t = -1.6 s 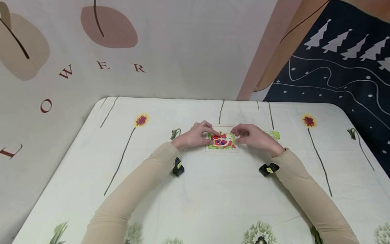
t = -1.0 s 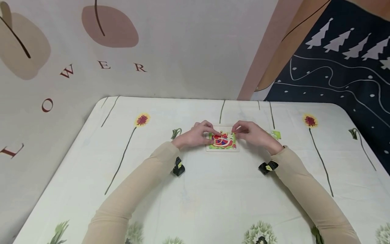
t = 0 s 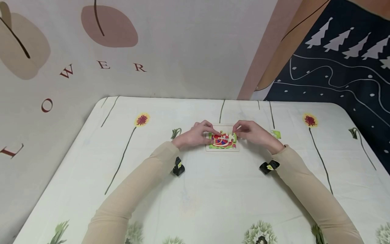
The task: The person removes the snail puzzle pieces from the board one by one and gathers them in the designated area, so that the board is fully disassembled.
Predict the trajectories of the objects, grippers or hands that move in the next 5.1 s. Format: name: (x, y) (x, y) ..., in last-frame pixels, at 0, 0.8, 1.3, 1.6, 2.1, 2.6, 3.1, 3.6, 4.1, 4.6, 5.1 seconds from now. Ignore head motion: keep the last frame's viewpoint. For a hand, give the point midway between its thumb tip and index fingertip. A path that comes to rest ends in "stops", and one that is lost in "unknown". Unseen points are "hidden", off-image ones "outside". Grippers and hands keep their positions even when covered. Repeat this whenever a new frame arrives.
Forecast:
green puzzle edge piece with red tab: (232, 138) (242, 137) (251, 137) (256, 138) (266, 140) (275, 143) (278, 144) stops
right hand: (230, 133) (241, 133) (249, 133) (254, 134) (264, 136) (272, 139) (276, 140) (277, 141) (278, 142) (264, 139) (244, 136)

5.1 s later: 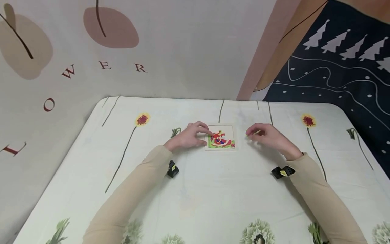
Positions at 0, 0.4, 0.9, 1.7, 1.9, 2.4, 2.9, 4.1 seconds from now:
right hand: (243, 136) (230, 134) (219, 131) (218, 133) (217, 133) (217, 132) (216, 130) (226, 130)

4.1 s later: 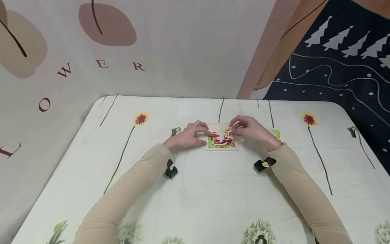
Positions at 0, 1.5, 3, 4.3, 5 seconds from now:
red snail shell center puzzle piece: (229, 134) (257, 139) (266, 142) stops
right hand: (226, 129) (255, 134) (261, 137) (252, 135) (231, 133)

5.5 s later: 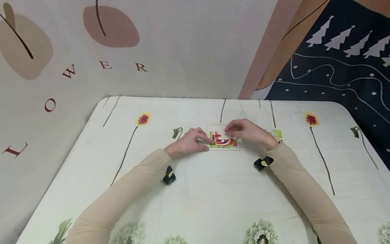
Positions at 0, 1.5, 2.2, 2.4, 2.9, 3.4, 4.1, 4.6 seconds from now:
green and red puzzle edge piece: (215, 136) (215, 135) (215, 135) (217, 133) (221, 131) (229, 132) (239, 135) (245, 137)
right hand: (221, 132) (213, 131) (212, 131) (214, 129) (219, 127) (226, 128) (236, 130) (243, 132)

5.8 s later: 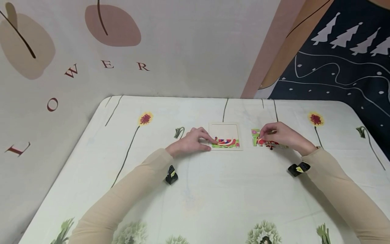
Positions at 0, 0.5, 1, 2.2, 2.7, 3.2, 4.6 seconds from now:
left hand: (208, 147) (208, 147) (208, 147) (216, 137) (222, 141) stops
right hand: (256, 137) (255, 138) (255, 139) (240, 138) (235, 139) stops

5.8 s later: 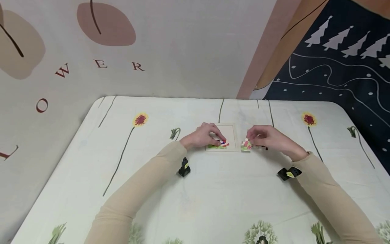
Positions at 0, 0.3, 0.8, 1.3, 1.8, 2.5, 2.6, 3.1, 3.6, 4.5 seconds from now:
puzzle corner piece with snail tail and pink flower: (246, 146) (253, 146) (264, 150) (275, 150) (281, 152) (282, 153) (281, 154) (281, 154) (281, 154) hidden
left hand: (217, 143) (217, 143) (217, 143) (217, 143) (217, 143) (217, 143) (217, 143) (218, 143) (215, 141) (205, 141)
right hand: (244, 140) (250, 141) (262, 144) (272, 144) (277, 147) (278, 149) (277, 149) (275, 145) (257, 140) (229, 141)

